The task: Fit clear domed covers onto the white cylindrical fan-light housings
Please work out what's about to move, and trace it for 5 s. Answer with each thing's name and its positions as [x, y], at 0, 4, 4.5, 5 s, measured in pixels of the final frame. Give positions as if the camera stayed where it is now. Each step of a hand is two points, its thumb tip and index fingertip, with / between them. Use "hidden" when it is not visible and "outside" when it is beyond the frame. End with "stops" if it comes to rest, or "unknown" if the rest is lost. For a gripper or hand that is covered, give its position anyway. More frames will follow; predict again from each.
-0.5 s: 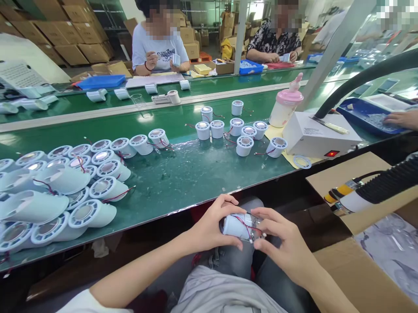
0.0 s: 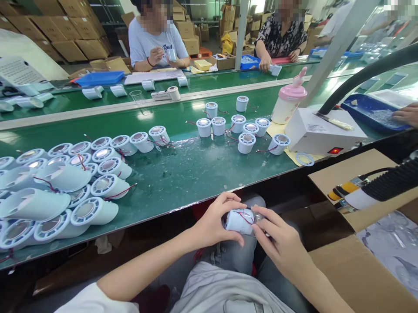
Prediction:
white cylindrical fan housing: [142, 142] [188, 207] [238, 229] [247, 226]
clear domed cover: hidden [247, 233] [259, 222] [260, 229]
left hand: [247, 251]/[249, 209] [192, 203]/[197, 195] [243, 229]/[248, 222] [252, 252]/[258, 211]
right hand: [256, 227]/[253, 236] [248, 245]/[234, 225] [258, 235]/[252, 232] [263, 217]/[273, 234]

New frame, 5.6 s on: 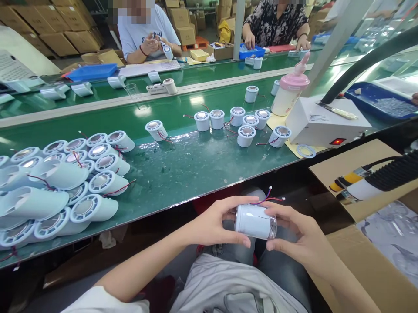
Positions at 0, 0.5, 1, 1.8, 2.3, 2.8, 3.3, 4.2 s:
white cylindrical fan housing: [252, 221] [252, 227] [252, 228] hidden hidden [264, 211] [259, 226] [260, 220]
clear domed cover: hidden hidden hidden hidden hidden hidden [283, 218] [277, 225]
left hand: [252, 253]/[260, 201] [251, 262]/[262, 207] [251, 263]/[262, 207] unknown
right hand: [264, 242]/[264, 215] [269, 242]/[263, 214] [273, 236]/[264, 214] unknown

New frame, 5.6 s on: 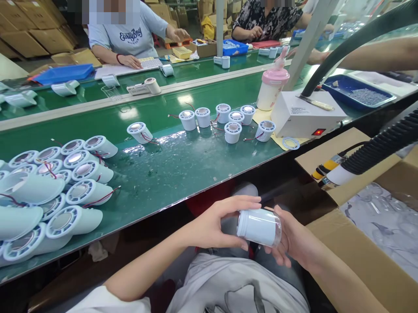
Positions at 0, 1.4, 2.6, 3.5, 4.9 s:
white cylindrical fan housing: [140, 132] hidden [199, 194] [245, 206] [249, 222]
clear domed cover: hidden hidden [263, 218] [259, 210] [267, 226]
right hand: [269, 203]/[258, 229] [378, 193]/[379, 192] [258, 222]/[247, 202] [258, 210]/[256, 206] [265, 241]/[261, 214]

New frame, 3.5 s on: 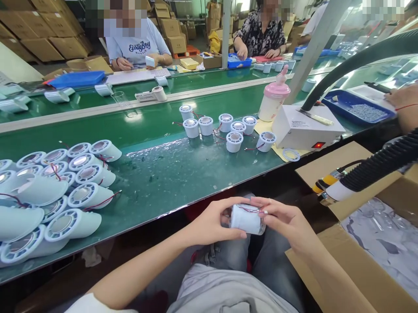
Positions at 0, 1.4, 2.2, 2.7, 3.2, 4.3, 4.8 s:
white cylindrical fan housing: [246, 218] [249, 236] [248, 243] [248, 242] [247, 239] [168, 102] hidden
clear domed cover: [259, 222] [267, 240] [269, 246] [268, 245] [266, 243] [171, 112] hidden
left hand: [249, 239]/[251, 203] [248, 268]/[255, 211] [245, 279]/[258, 222] [245, 274]/[259, 226] [248, 261]/[255, 216] [186, 109]/[183, 106] [191, 124]/[186, 123]
right hand: [258, 222]/[256, 218] [264, 255]/[261, 226] [268, 227]/[257, 233] [260, 217]/[253, 256] [261, 256]/[256, 229] unknown

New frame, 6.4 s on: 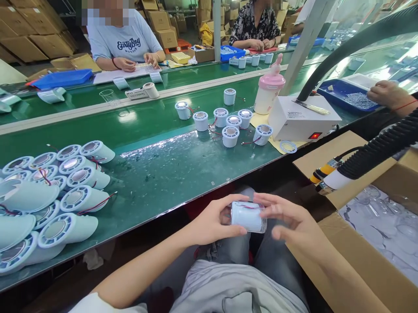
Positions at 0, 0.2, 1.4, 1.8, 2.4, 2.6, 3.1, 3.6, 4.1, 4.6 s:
white cylindrical fan housing: [246, 217] [247, 219] [249, 232] [251, 230] [306, 200] [307, 205] [310, 225] [306, 227] [297, 235] [297, 241]
clear domed cover: [260, 221] [263, 222] [268, 235] [270, 235] [318, 215] [321, 216] [344, 241] [327, 240] [317, 245] [316, 249]
left hand: [250, 236]/[252, 202] [248, 234]/[251, 201] [248, 266]/[258, 212] [248, 267]/[259, 208] [309, 211]/[314, 190] [305, 218]/[307, 195] [304, 247]/[327, 243] [297, 256]/[317, 207] [294, 267]/[301, 215] [286, 269]/[303, 215]
right hand: [264, 226]/[261, 221] [262, 235]/[254, 219] [268, 217]/[259, 219] [266, 207]/[256, 224] [326, 201]/[308, 207] [323, 199]/[307, 207] [340, 215]/[321, 228] [328, 212]/[308, 228] [321, 221]/[290, 233] [316, 262]/[302, 224]

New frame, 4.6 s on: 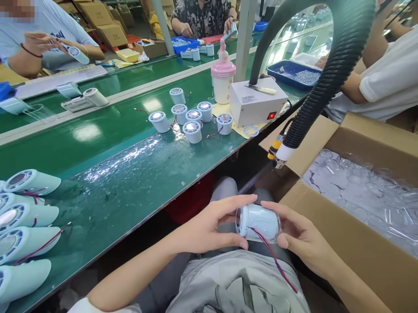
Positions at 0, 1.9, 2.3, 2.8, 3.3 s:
white cylindrical fan housing: [159, 121] [192, 191] [217, 214] [230, 212] [230, 213]
clear domed cover: hidden [252, 212] [241, 205] [242, 213] [243, 214]
left hand: [250, 253]/[260, 198] [187, 166]/[201, 183] [225, 212]/[226, 207] [234, 235]/[238, 197] [228, 238]/[233, 193]
right hand: [275, 238]/[263, 206] [248, 229]/[237, 204] [235, 219]/[234, 217] [239, 200]/[249, 213] [245, 227]/[238, 208]

